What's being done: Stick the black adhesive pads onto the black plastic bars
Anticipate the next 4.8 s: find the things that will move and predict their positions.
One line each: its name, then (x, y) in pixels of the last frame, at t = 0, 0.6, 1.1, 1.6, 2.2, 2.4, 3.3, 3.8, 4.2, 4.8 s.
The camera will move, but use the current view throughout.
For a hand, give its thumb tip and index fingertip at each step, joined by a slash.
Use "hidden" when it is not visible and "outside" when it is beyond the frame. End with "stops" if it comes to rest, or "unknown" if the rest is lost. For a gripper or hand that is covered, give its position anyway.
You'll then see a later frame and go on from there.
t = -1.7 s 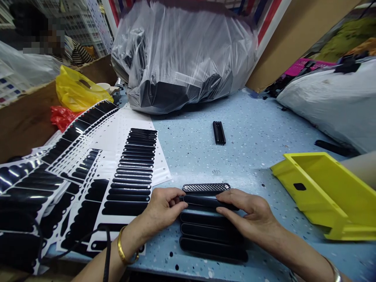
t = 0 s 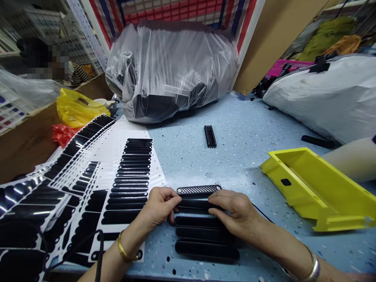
left hand: (184, 197)/(179, 203) (185, 195)/(181, 204) (188, 206)/(185, 203) (187, 203)/(185, 208) (187, 204)/(185, 208) (187, 204)/(185, 208) (186, 203)/(185, 208) (187, 205)/(185, 209) stops
right hand: (211, 206)/(207, 210) (210, 207)/(206, 209) (212, 207)/(206, 208) (211, 209)/(204, 203) (216, 208)/(205, 200) (215, 207)/(205, 200) (215, 204)/(221, 207) (223, 186)/(228, 207) (202, 202)/(216, 211) (198, 204)/(208, 212)

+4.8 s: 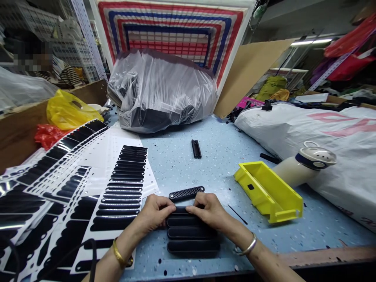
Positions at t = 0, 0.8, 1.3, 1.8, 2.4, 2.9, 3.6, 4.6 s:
white sheet of black adhesive pads: (122, 192) (122, 192) (122, 192) (122, 192) (124, 195) (123, 197) (110, 208) (118, 221)
right hand: (186, 207)/(195, 213) (181, 200)/(190, 208) unknown

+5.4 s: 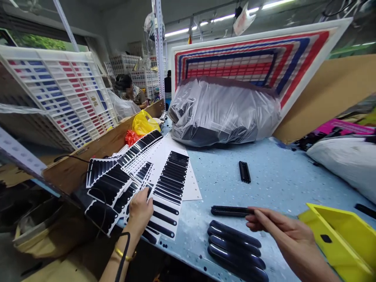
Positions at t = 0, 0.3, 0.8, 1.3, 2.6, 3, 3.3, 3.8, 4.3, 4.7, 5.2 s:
black adhesive pad: (215, 236) (235, 234) (245, 234) (244, 220) (231, 215) stops
left hand: (155, 197)/(155, 193) (216, 218)/(212, 223) (234, 222)/(229, 218) (223, 208)/(219, 203) (215, 212)/(218, 210) (215, 212)/(218, 210) (215, 212)/(218, 209) (216, 211)/(218, 210) (213, 205)/(216, 207) (216, 204)/(215, 207) (217, 204)/(216, 210)

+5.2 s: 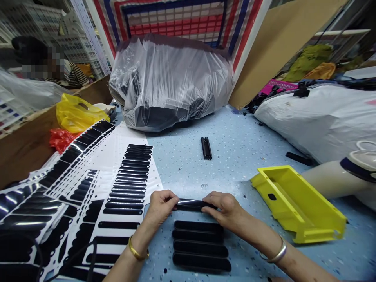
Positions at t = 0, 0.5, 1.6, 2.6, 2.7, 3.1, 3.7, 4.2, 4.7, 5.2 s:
black plastic bar: (193, 206) (192, 206) (194, 207) (195, 207) (194, 207) (194, 206) (196, 206) (190, 204) (185, 210) (197, 216)
black adhesive pad: (193, 204) (192, 204) (193, 204) (195, 205) (194, 205) (194, 204) (196, 204) (190, 203) (185, 209) (197, 215)
left hand: (179, 198)/(179, 203) (180, 197)/(179, 203) (181, 198)/(179, 203) (180, 199)/(179, 203) (180, 198)/(179, 203) (180, 200)/(179, 204) (179, 200)/(178, 204) (178, 199)/(178, 203) (178, 200)/(173, 212) (173, 277)/(170, 215)
right hand: (203, 207)/(201, 208) (205, 208)/(199, 202) (207, 209)/(200, 203) (222, 192)/(220, 197) (214, 199)/(215, 203) (204, 202)/(213, 209) (211, 202)/(217, 209) (193, 199)/(205, 207) (182, 204)/(191, 215) (230, 241)/(228, 219)

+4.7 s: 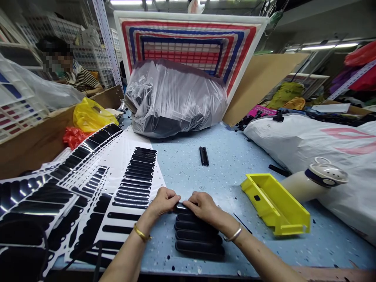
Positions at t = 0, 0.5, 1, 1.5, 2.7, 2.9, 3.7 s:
black plastic bar: (185, 208) (196, 213) (195, 211) (196, 216) hidden hidden hidden
black adhesive pad: (185, 208) (196, 212) (195, 210) (196, 215) hidden hidden hidden
left hand: (181, 198)/(176, 208) (176, 263)/(174, 210) (181, 264)/(181, 204) (177, 255)/(180, 208) (182, 179)/(174, 182) (180, 199)/(178, 187) (177, 181)/(179, 178)
right hand: (184, 202)/(191, 213) (224, 232)/(222, 216) (211, 233)/(209, 206) (224, 269)/(213, 222) (210, 201)/(212, 194) (207, 204)/(206, 195) (193, 171)/(195, 168)

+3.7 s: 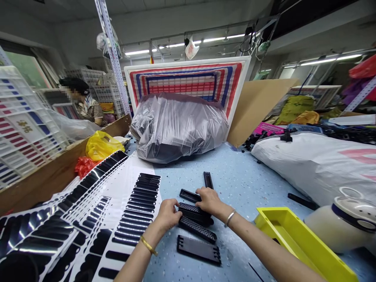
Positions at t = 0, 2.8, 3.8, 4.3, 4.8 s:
bunch of black plastic bars: (196, 219) (193, 218) (197, 222) (197, 267) (196, 272)
left hand: (177, 214)/(180, 210) (166, 264)/(174, 257) (183, 196)/(188, 197) (177, 235)/(183, 234) (174, 241)/(175, 226)

